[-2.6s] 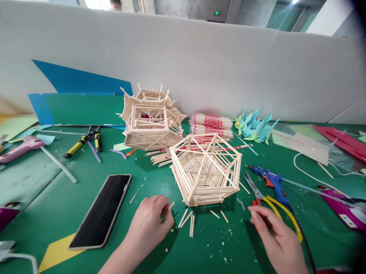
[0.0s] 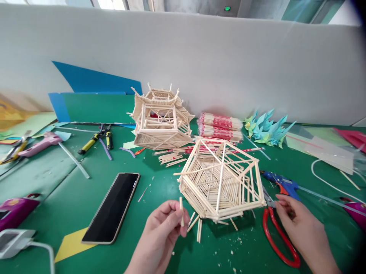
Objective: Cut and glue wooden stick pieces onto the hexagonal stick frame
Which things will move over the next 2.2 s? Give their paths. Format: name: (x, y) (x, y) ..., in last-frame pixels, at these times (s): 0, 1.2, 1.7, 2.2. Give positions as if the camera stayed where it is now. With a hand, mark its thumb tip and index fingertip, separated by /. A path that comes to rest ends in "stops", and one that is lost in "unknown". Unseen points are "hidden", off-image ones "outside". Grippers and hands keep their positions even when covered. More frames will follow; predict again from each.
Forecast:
blue hot glue gun: (285, 186) hidden (279, 205) (280, 206)
short wooden stick piece: (181, 209) (186, 206) (190, 211) (197, 211)
left hand: (185, 207)/(182, 215) (188, 203)/(188, 212) (195, 209)/(192, 218) (200, 210)/(198, 218)

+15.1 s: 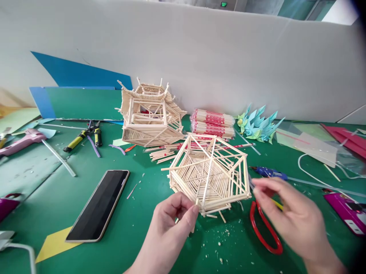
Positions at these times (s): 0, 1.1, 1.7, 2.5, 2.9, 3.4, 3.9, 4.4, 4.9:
short wooden stick piece: (196, 210) (192, 215) (202, 211) (203, 204) (203, 203) (201, 212) (202, 210) stops
left hand: (200, 205)/(191, 223) (196, 220)/(192, 233) (205, 215)/(195, 234) (208, 206)/(195, 225) (207, 206)/(195, 224) (196, 225)/(200, 224) (197, 228)/(204, 225) stops
right hand: (260, 194)/(256, 185) (222, 200)/(218, 186) (221, 197)/(215, 192) (219, 196)/(214, 191) (210, 194)/(209, 198) (207, 193)/(206, 197) (206, 193)/(207, 198) (207, 192)/(207, 197) (204, 194)/(207, 193)

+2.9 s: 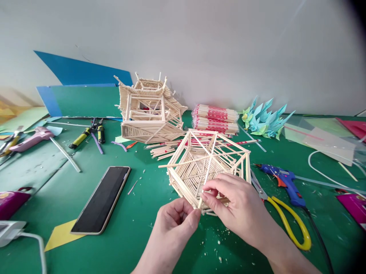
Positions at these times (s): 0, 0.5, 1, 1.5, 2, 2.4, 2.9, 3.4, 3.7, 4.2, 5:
hexagonal wooden stick frame: (209, 170) (209, 170) (209, 170) (209, 170) (209, 170) (209, 170) (209, 170) (207, 174) (206, 176) (209, 178) (206, 177)
short wooden stick piece: (201, 202) (199, 211) (199, 209) (199, 208) (200, 207) (199, 208) (196, 213) (196, 213) (196, 213) (196, 213) (164, 187)
left hand: (203, 206)/(191, 224) (192, 225)/(195, 225) (193, 228)/(199, 225) (193, 227)/(200, 225) (193, 227)/(200, 224) (193, 226)/(200, 224) (182, 221)/(183, 211) (177, 212)/(183, 196) (165, 194)/(173, 189) (161, 176)/(171, 172) (161, 194)/(163, 185)
right hand: (207, 193)/(206, 198) (205, 192)/(204, 197) (203, 192)/(204, 198) (204, 191)/(204, 197) (202, 193)/(204, 192) (201, 193)/(206, 193) (236, 198)/(231, 185) (228, 199)/(222, 202) (211, 205)/(207, 210) (190, 209)/(190, 202) (180, 185)/(170, 180)

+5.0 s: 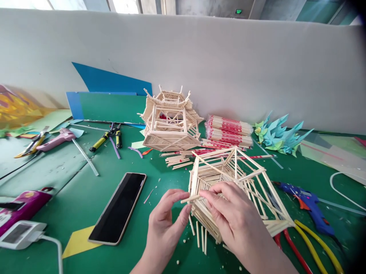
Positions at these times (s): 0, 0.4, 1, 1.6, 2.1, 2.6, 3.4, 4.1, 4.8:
right hand: (211, 201)/(199, 194) (213, 204)/(196, 196) (214, 203)/(196, 198) (216, 203)/(195, 197) (215, 203)/(196, 199) (214, 204)/(196, 200) stops

